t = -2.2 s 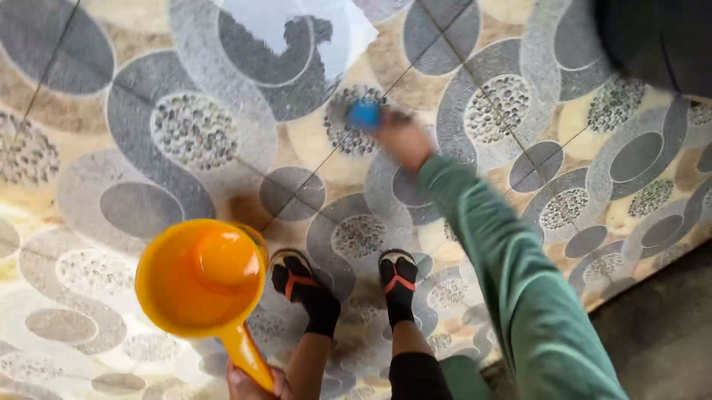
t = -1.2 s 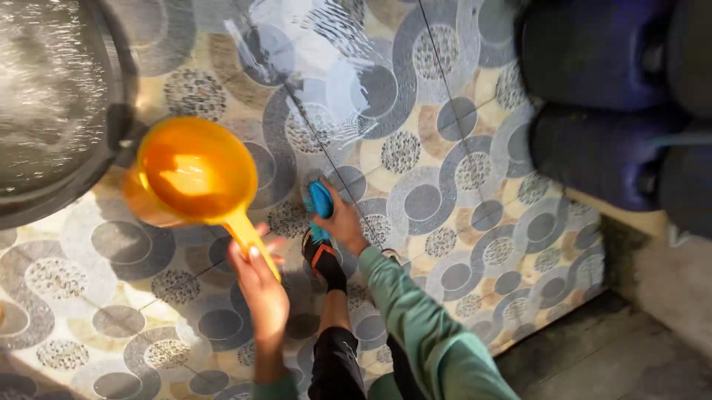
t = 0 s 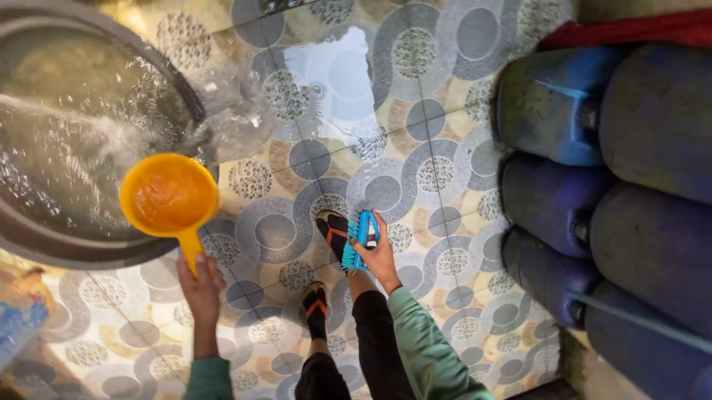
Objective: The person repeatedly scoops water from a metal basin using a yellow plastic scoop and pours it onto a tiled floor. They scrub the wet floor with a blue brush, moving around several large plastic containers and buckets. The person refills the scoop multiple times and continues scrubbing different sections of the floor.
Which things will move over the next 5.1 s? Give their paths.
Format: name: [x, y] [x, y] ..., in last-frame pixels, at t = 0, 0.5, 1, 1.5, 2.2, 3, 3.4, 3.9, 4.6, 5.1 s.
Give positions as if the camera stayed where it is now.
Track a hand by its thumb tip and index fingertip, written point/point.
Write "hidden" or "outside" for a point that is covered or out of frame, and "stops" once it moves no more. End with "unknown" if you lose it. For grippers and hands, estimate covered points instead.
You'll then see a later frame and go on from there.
yellow plastic scoop: [170, 197] [357, 263] [451, 285] [460, 256] [279, 361] outside outside outside [94, 346] [93, 170]
blue scrub brush: [360, 240] [414, 315] [454, 339] [496, 337] [393, 369] outside outside outside [124, 371] [205, 276]
left hand: [198, 254]/[199, 252] [339, 326]/[341, 318] [434, 292]/[434, 297] [443, 266]/[451, 272] [297, 377]/[303, 376] outside outside [43, 392]/outside [105, 360]/[113, 357] [142, 208]/[123, 196]
right hand: [353, 238]/[374, 210] [416, 307]/[436, 290] [462, 329]/[471, 328] [500, 329]/[510, 320] [385, 370]/[401, 337] outside/[227, 372] outside/[110, 395] outside [103, 378]/[138, 339] [194, 281]/[219, 249]

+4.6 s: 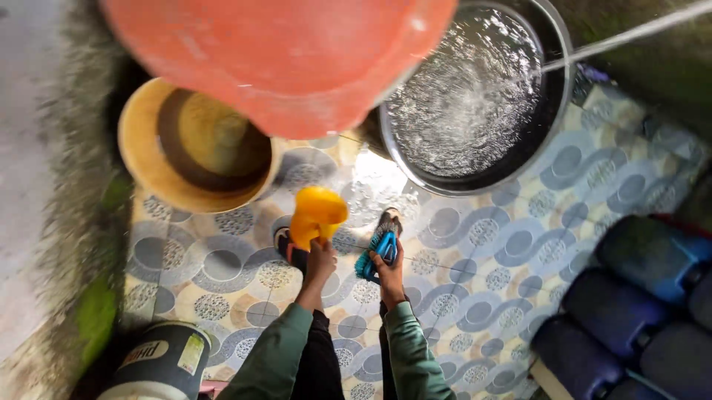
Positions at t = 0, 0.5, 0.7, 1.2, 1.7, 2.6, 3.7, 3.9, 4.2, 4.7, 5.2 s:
yellow plastic scoop: [318, 217] [420, 95] [419, 109] [452, 155] [329, 201] [333, 160] [422, 123] [448, 131] [448, 157] [367, 170] [342, 125]
blue scrub brush: [378, 253] [461, 222] [474, 202] [447, 231] [393, 249] [407, 260] [461, 253] [465, 249] [449, 250] [427, 268] [424, 281]
left hand: [327, 234]/[324, 235] [418, 142]/[415, 126] [419, 142]/[415, 132] [416, 200]/[413, 193] [332, 225]/[337, 226] [363, 175]/[344, 166] [420, 159]/[414, 153] [424, 155]/[421, 154] [411, 203]/[411, 197] [352, 206]/[353, 204] [346, 134]/[343, 140]
right hand: [368, 249]/[395, 236] [454, 220]/[479, 210] [466, 202]/[490, 190] [440, 235]/[458, 210] [387, 251]/[404, 221] [400, 261]/[417, 236] [454, 252]/[472, 236] [457, 251]/[473, 233] [444, 252]/[460, 229] [420, 270]/[438, 245] [415, 281]/[434, 255]

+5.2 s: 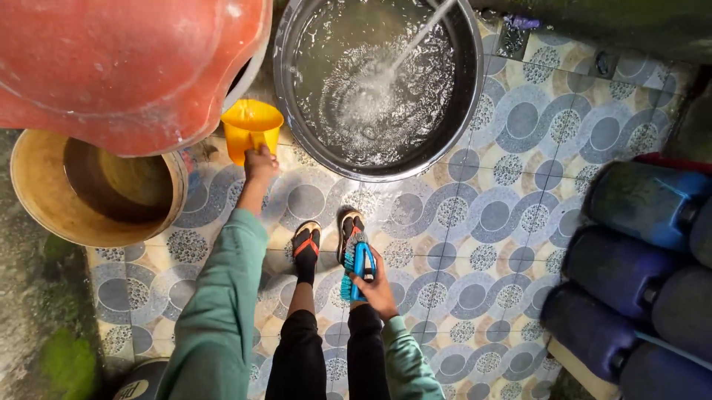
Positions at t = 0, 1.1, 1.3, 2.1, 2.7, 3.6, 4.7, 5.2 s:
yellow plastic scoop: [251, 130] [299, 174] [325, 158] [492, 145] [510, 55] [512, 108] stops
blue scrub brush: [358, 270] [371, 214] [393, 218] [549, 236] [543, 131] [554, 106] [571, 86] [579, 82]
round metal drain cover: [513, 41] [513, 41] [513, 41] [513, 41] [513, 41] [513, 41] [468, 44] [460, 55]
left hand: [264, 139]/[265, 145] [311, 218]/[302, 216] [336, 199]/[327, 196] [477, 177]/[476, 182] [497, 115]/[501, 111] [490, 94]/[488, 92] [461, 57]/[466, 56] [486, 100]/[476, 100]
right hand: [346, 271]/[367, 242] [362, 210]/[388, 197] [388, 211]/[410, 202] [561, 230]/[547, 228] [556, 126]/[537, 135] [554, 106]/[552, 103] [565, 88]/[573, 74] [574, 75]/[585, 65]

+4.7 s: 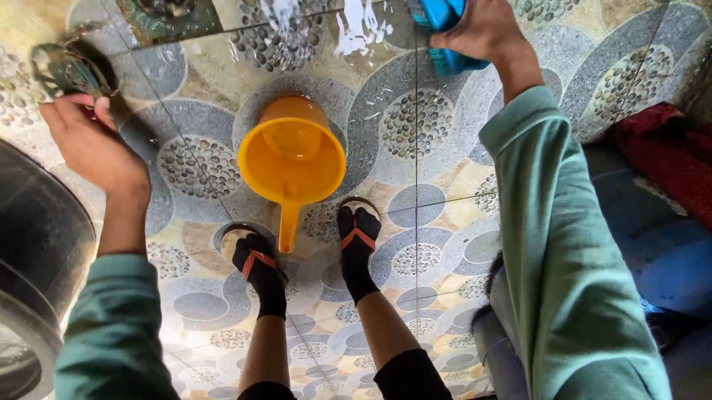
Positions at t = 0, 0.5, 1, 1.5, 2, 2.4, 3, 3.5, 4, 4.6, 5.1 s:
yellow plastic scoop: [291, 157] [291, 157] [293, 161] [251, 191] outside outside outside [176, 277] [406, 117] [470, 52] [131, 144]
blue scrub brush: [448, 33] [456, 28] [406, 106] [366, 168] [277, 275] [206, 320] [234, 350] [352, 339] [476, 315] [455, 298] [400, 317]
round metal drain cover: [73, 73] [87, 100] stops
round metal drain cover: hidden hidden hidden [394, 138] [387, 155] stops
left hand: [92, 107]/[92, 107] [216, 169]/[213, 158] [276, 207]/[285, 190] [274, 252]/[248, 225] outside [24, 321]/outside outside [201, 360]/[161, 328] [412, 145]/[406, 141] [471, 68]/[462, 71] [209, 160]/[195, 143]
right hand: [431, 45]/outside [438, 14]/outside unknown

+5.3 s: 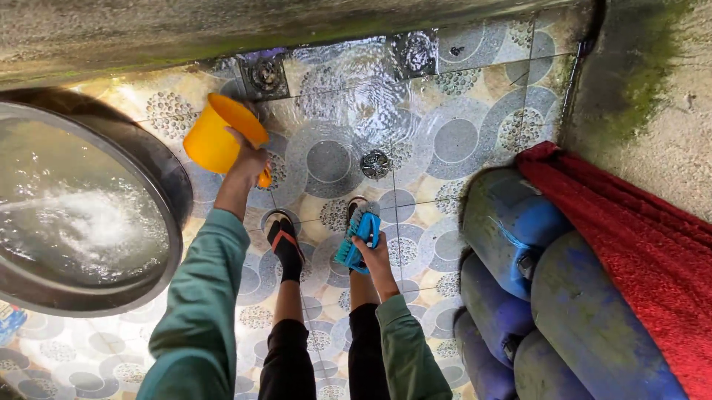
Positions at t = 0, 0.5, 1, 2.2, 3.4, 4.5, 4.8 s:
yellow plastic scoop: [225, 136] [203, 115] [193, 174] [170, 224] [212, 139] [168, 122] [144, 185]
blue scrub brush: [358, 239] [334, 218] [326, 250] [268, 263] [313, 232] [311, 240] [296, 249]
left hand: [264, 155]/[239, 127] [266, 160]/[231, 122] [230, 203]/[197, 198] [162, 272]/[146, 263] [239, 185]/[211, 168] [217, 182]/[191, 165] [152, 231]/[173, 218]
right hand: [349, 235]/[365, 232] [319, 213]/[338, 211] [310, 243]/[329, 238] [249, 269]/[274, 253] [297, 231]/[318, 223] [299, 238]/[318, 230] [281, 247]/[303, 236]

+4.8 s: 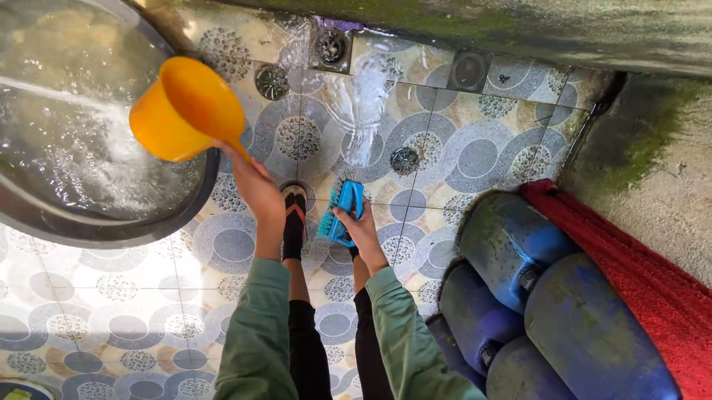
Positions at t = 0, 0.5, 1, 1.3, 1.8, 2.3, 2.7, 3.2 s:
yellow plastic scoop: [187, 110] [178, 158] [91, 183] outside outside [71, 163] [117, 187] [117, 187]
blue scrub brush: [342, 211] [317, 232] [191, 206] [4, 227] [245, 305] [345, 371] outside outside
left hand: [229, 150]/[240, 146] [222, 205]/[183, 201] [53, 264]/[10, 271] outside outside outside outside outside
right hand: [331, 205]/[347, 202] [300, 231]/[319, 217] [227, 247]/[210, 181] outside/[49, 173] [173, 318]/[278, 249] outside/[357, 330] outside outside

